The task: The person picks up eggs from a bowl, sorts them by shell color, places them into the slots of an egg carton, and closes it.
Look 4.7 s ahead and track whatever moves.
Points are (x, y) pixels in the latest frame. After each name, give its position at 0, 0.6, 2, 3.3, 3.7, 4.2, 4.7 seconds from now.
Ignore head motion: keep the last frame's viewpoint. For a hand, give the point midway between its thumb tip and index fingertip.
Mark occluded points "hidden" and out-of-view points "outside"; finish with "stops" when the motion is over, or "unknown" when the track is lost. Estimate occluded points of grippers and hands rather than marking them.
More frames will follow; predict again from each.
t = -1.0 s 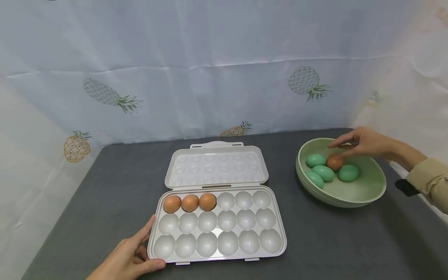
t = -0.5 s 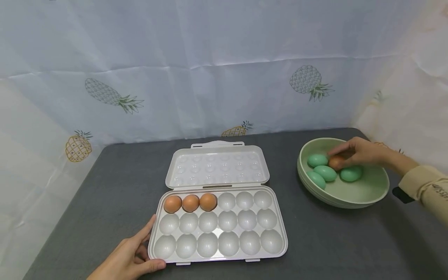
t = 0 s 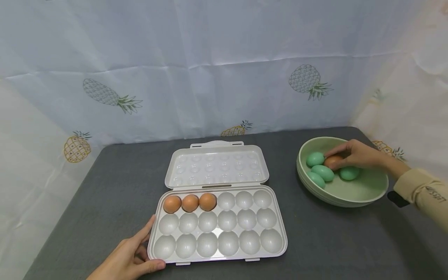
brown egg: (333, 163) (331, 165) (327, 140) (262, 148) (241, 168) (230, 194) (226, 201)
right hand: (331, 163) (330, 165) (329, 140) (260, 148) (239, 169) (225, 196) (221, 203)

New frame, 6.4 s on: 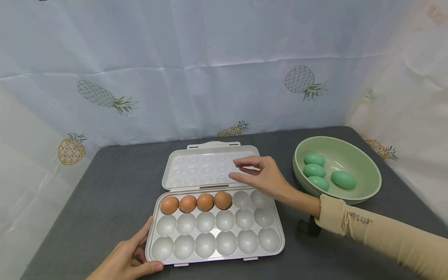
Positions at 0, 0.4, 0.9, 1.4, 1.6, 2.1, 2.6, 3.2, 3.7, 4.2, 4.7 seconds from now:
green egg: (314, 159) (314, 159) (314, 159) (314, 159) (314, 159) (314, 159) (310, 158) (305, 166) (305, 165) (305, 162) (307, 157)
right hand: (232, 171) (254, 151) (307, 121) (326, 129) (325, 135) (330, 149) (311, 157) (303, 167) (303, 165) (303, 163) (304, 158)

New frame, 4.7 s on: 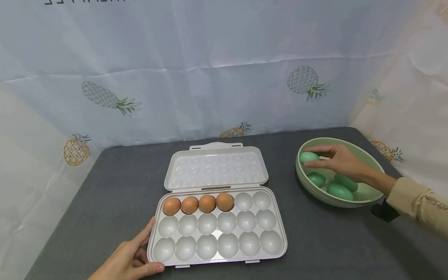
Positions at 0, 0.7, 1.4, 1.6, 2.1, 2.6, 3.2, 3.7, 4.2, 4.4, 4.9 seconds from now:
green egg: (309, 159) (297, 146) (251, 163) (233, 171) (187, 201) (172, 221) (169, 227) stops
right hand: (307, 159) (294, 144) (246, 164) (227, 172) (179, 205) (163, 227) (160, 235) (165, 239) (157, 232) (158, 228) (201, 186)

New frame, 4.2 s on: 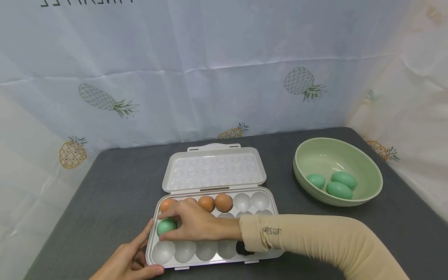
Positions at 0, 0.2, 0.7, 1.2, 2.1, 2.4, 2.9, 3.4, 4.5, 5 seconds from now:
green egg: (344, 180) (344, 180) (344, 180) (344, 180) (344, 180) (344, 180) (344, 180) (337, 177) (312, 167) (311, 163)
right hand: (155, 234) (156, 229) (199, 186) (252, 168) (339, 160) (342, 165) (337, 174) (329, 176) (309, 165) (307, 161)

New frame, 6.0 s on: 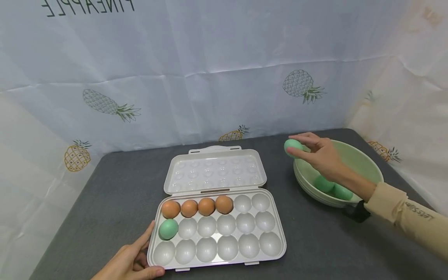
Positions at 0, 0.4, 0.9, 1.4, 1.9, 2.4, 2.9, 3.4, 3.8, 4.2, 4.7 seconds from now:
green egg: (294, 148) (269, 158) (236, 174) (213, 198) (200, 223) (186, 228) stops
right hand: (290, 145) (264, 155) (233, 174) (209, 198) (191, 229) (176, 236) (175, 239) (176, 236) (179, 223) (202, 196) (263, 164)

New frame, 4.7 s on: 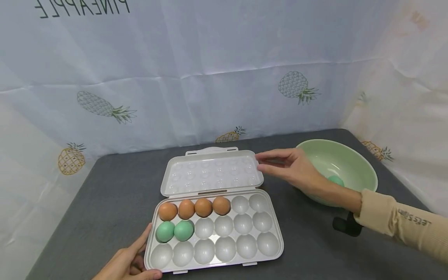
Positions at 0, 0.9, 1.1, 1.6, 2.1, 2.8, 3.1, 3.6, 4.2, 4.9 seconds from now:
green egg: (317, 183) (317, 183) (317, 183) (318, 183) (313, 178) (306, 175) (307, 171) (307, 163) (302, 145) (266, 159)
right hand: (259, 165) (334, 159) (334, 165) (320, 181) (309, 180) (301, 177) (301, 174) (303, 163) (299, 142) (261, 158)

